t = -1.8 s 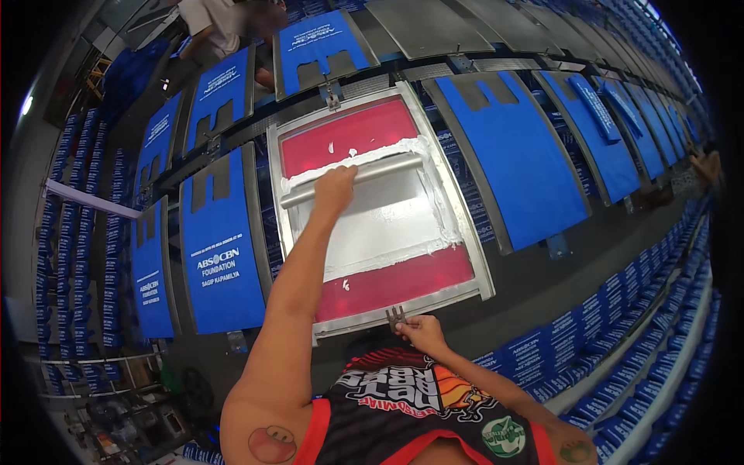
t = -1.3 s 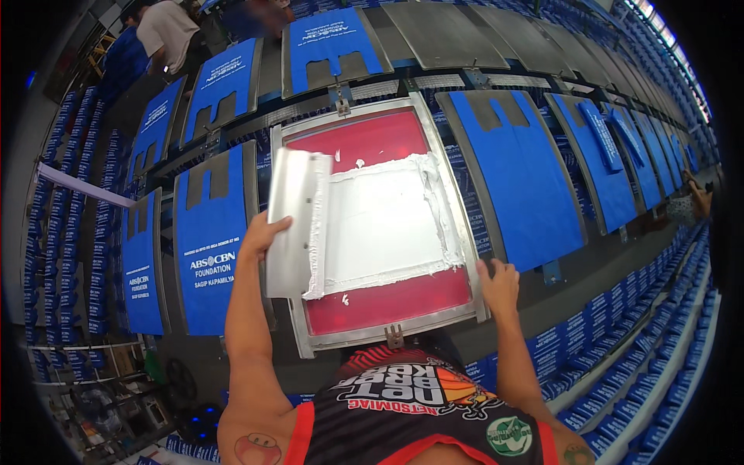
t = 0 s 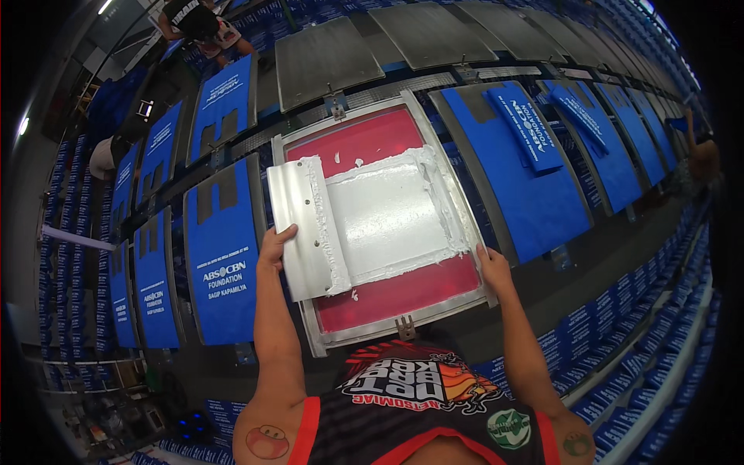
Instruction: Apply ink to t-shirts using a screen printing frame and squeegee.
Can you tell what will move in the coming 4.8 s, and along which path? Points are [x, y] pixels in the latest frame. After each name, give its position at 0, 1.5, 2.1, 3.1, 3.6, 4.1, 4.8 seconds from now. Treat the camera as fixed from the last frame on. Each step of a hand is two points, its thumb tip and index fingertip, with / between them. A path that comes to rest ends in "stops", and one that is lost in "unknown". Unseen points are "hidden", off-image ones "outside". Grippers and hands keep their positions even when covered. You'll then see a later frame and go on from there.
metal squeegee: [307, 229] [385, 281] [382, 261] [346, 164] [343, 158] [389, 282] [358, 203]
left hand: [297, 225]/[297, 220] [337, 299]/[338, 291] [323, 265]/[325, 261] [339, 177]/[334, 161] [334, 171]/[332, 156] [370, 284]/[375, 275] [342, 211]/[348, 193]
right hand: [478, 247]/[485, 248] [444, 268]/[443, 262] [439, 233]/[432, 226] [413, 276]/[426, 284] [401, 341]/[397, 342] [400, 334]/[399, 336] [406, 340]/[406, 342]

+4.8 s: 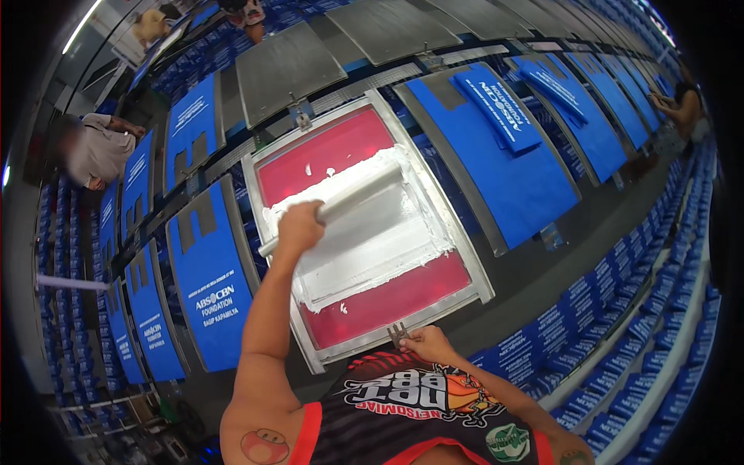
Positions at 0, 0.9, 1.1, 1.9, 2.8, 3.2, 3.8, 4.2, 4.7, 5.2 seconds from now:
metal squeegee: [335, 212] [364, 200] [388, 195] [298, 224] [317, 186] [317, 193] [321, 200] [334, 220] [328, 184] [371, 286]
left hand: [320, 221]/[323, 203] [343, 195]/[356, 192] [373, 180]/[383, 185] [279, 238]/[285, 228] [305, 201]/[313, 182] [304, 207]/[310, 190] [316, 234]/[306, 209] [319, 228]/[326, 212] [311, 192]/[324, 177] [353, 296]/[361, 279]

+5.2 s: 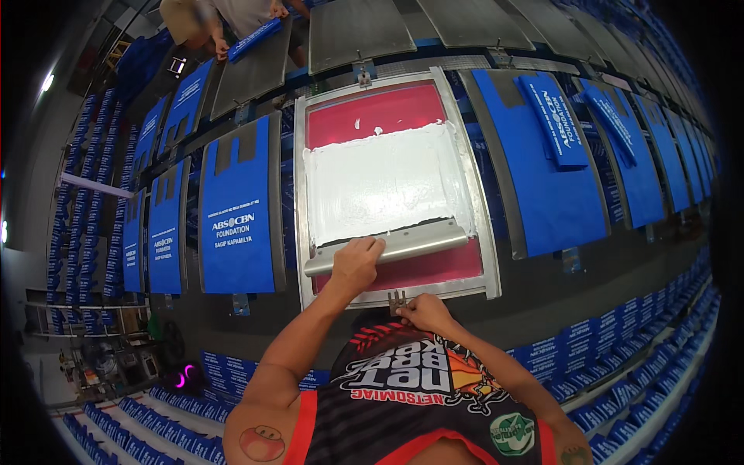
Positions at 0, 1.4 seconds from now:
metal squeegee: [387, 248] [381, 111]
left hand: [366, 252]/[379, 238] [355, 116]/[368, 98]

